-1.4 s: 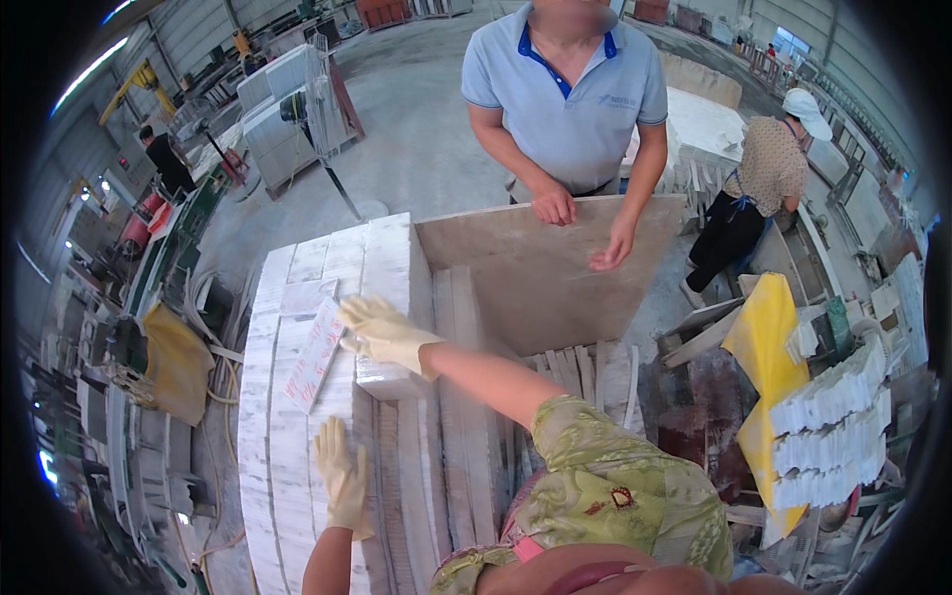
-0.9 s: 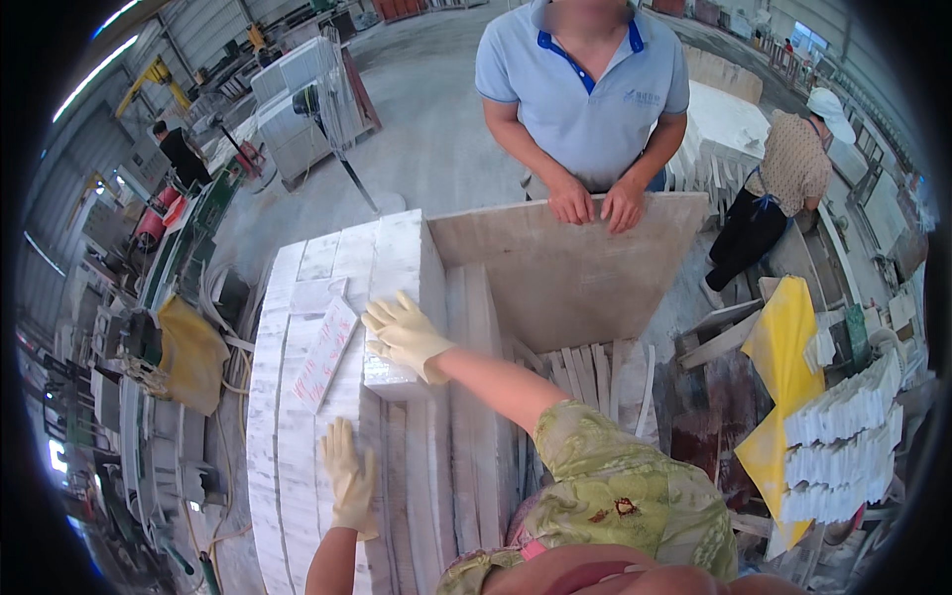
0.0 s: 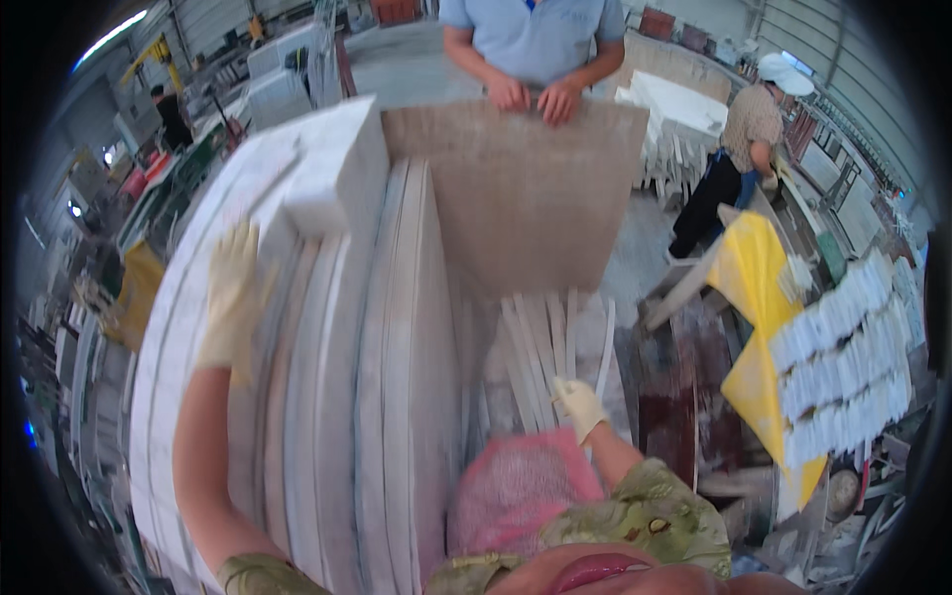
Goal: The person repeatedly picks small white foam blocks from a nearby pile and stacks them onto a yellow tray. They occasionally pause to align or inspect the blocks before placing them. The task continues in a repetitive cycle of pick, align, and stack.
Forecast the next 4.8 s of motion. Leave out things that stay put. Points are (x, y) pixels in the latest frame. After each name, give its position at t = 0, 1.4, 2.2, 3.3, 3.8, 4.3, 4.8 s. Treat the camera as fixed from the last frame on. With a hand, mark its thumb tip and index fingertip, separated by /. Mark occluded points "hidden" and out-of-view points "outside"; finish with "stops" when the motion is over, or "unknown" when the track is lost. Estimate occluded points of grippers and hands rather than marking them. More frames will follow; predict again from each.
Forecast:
blue water bottle: hidden hidden hidden (614, 547) (510, 520) (538, 237) (564, 161)
left hand: (265, 269)/(249, 229) (655, 511)/(645, 502) unknown
right hand: (559, 392)/(557, 397) outside unknown

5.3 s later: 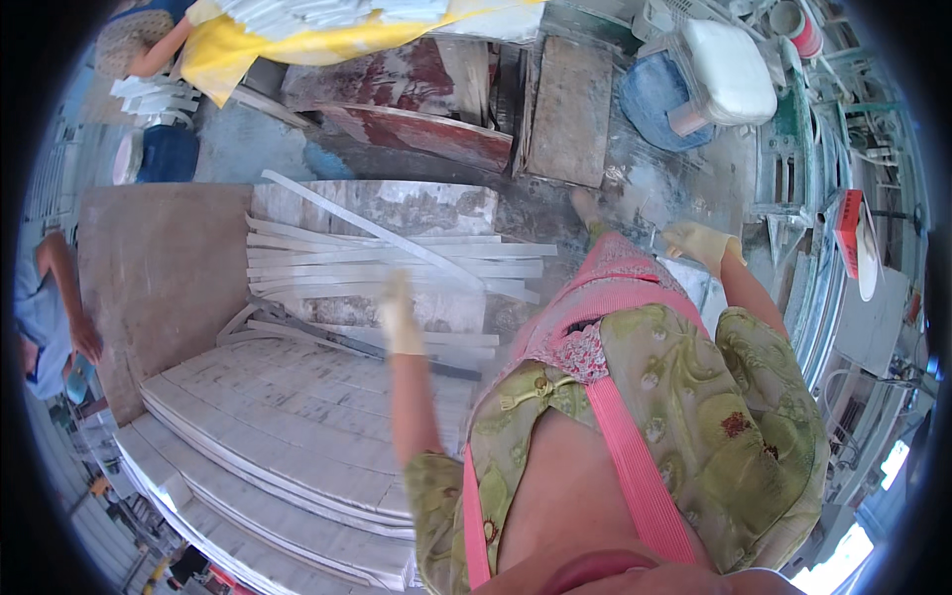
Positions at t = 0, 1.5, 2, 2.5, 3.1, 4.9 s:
left hand: (401, 284)/(398, 282) outside outside outside outside outside/(467, 7)
right hand: (665, 240)/(665, 243) outside outside outside outside outside

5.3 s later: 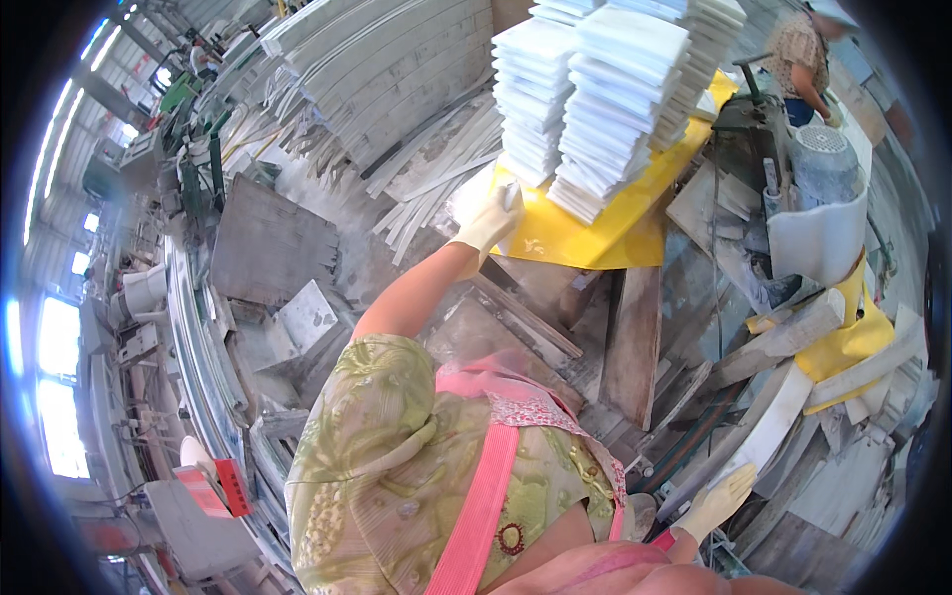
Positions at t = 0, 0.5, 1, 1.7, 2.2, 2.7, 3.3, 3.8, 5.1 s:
small stack of white square tiles: (738, 470) (689, 401) (529, 216) (527, 224) (527, 224) (527, 224) (527, 224) (527, 224) hidden
small stack of white square tiles: hidden hidden hidden (745, 449) (766, 426) (773, 420) (778, 430) (574, 251) (535, 199)
left hand: (521, 210)/(509, 195) (529, 215)/(516, 211) (531, 205)/(527, 191) (514, 217)/(507, 196) (526, 216)/(518, 195) (510, 226)/(503, 207) (524, 216)/(526, 194) (548, 224)/(529, 220) (538, 208)/(530, 195)
right hand: (714, 488)/(751, 466) (705, 406)/(707, 402) (505, 211)/(533, 193) (725, 459)/(758, 442) (757, 434)/(780, 423) (755, 426)/(776, 408) (774, 432)/(788, 426) (578, 267)/(605, 248) (516, 248)/(558, 192)

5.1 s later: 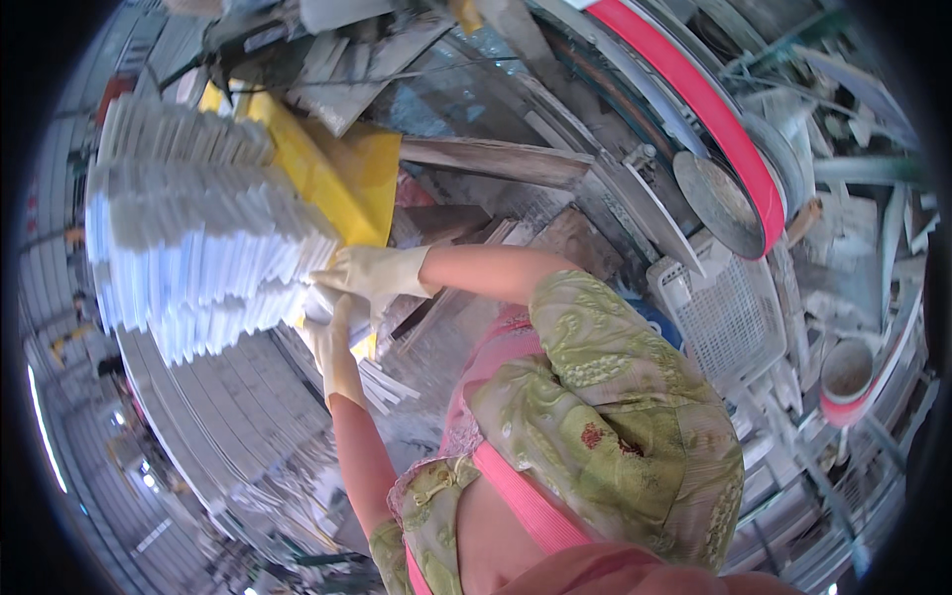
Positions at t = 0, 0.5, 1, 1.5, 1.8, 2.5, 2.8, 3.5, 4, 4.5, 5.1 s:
bunch of white square tiles: hidden (726, 275) (726, 275) (712, 266) (702, 265) (708, 240) (716, 249) (708, 259) (700, 260) (744, 331) (514, 258)
single white square tile: hidden hidden hidden hidden hidden hidden hidden hidden hidden (747, 341) (536, 213)
left hand: (325, 305)/(320, 302) (309, 278)/(298, 268) (605, 253)/(602, 235) (579, 242)/(562, 234) (598, 245)/(575, 240) (582, 243)/(562, 237) (592, 246)/(573, 241) (596, 248)/(577, 244) (577, 242)/(563, 236) (635, 276)/(632, 260) (486, 272)/(508, 241)
right hand: (374, 317)/(314, 275) (509, 250)/(508, 237) (701, 312)/(694, 313) (704, 275)/(718, 275) (691, 274)/(701, 277) (714, 238)/(719, 242) (706, 251)/(709, 250) (699, 263)/(709, 268) (687, 260)/(692, 265) (744, 337)/(745, 331) (577, 212)/(550, 205)

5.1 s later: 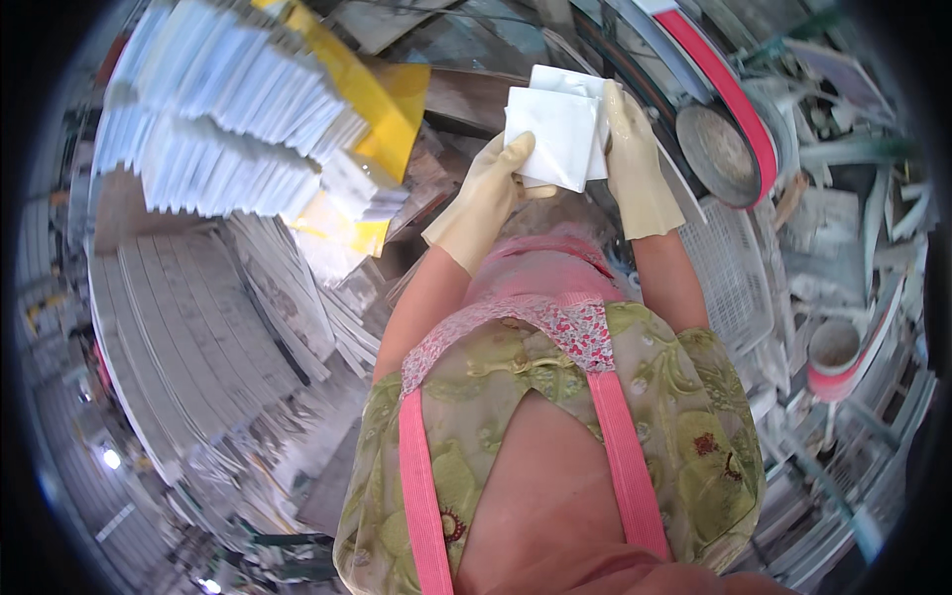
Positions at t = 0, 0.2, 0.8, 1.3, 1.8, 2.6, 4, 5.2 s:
bunch of white square tiles: (549, 137) (498, 130) (458, 101) (459, 111) (441, 125) (438, 116) (444, 118) (419, 139)
single white square tile: (576, 92) (536, 71) (538, 16) (541, 23) (537, 37) (509, 83) (501, 63) (480, 82)
left hand: (529, 133)/(541, 128) (466, 135)/(481, 121) (428, 129)/(447, 110) (436, 137)/(459, 113) (455, 143)/(483, 109) (415, 147)/(451, 130) (418, 143)/(436, 118) (408, 174)/(430, 143)
right hand: (614, 87)/(585, 93) (570, 44)/(552, 47) outside outside outside/(548, 0) (502, 44)/(477, 40) (528, 55)/(512, 51) (518, 81)/(499, 74)

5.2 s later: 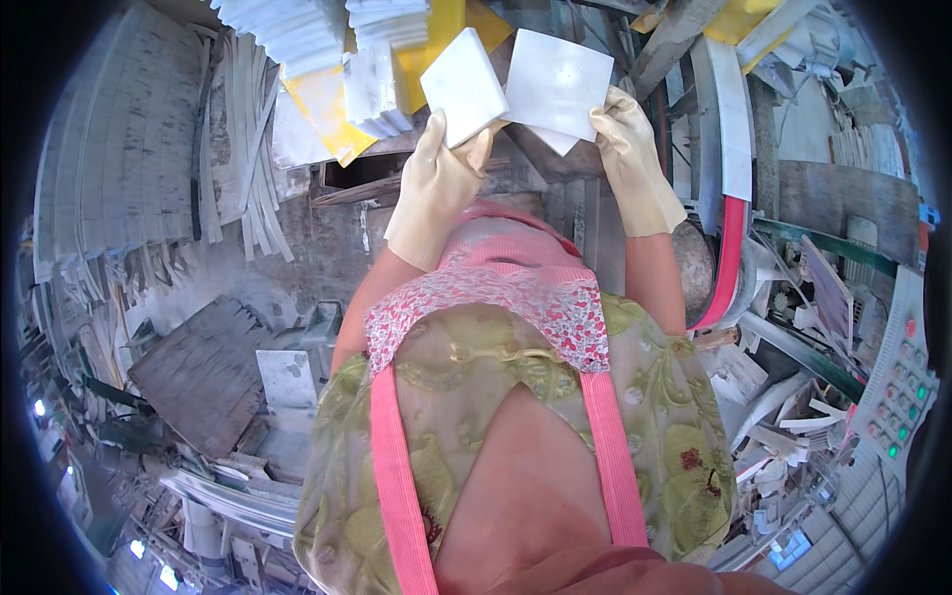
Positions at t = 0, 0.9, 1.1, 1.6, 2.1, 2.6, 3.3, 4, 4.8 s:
bunch of white square tiles: (464, 88) (462, 91) (469, 93) (494, 97) (499, 108) (499, 110) (464, 180) (306, 144) (282, 112)
single white square tile: (558, 85) (550, 85) (556, 86) (564, 86) (564, 92) (570, 90) (525, 175) (463, 75) (396, 75)
left hand: (430, 111)/(469, 98) (447, 124)/(469, 115) (449, 117)/(473, 107) (464, 115)/(485, 107) (469, 124)/(486, 118) (470, 123)/(486, 106) (413, 197)/(438, 166) (269, 154)/(287, 142) (242, 129)/(269, 113)
right hand: (589, 110)/(578, 91) (586, 103)/(571, 85) (583, 104)/(582, 86) (575, 113)/(582, 91) (582, 108)/(583, 91) (598, 105)/(586, 86) (506, 138)/(487, 129) (464, 38)/(455, 8) (411, 43)/(419, 40)

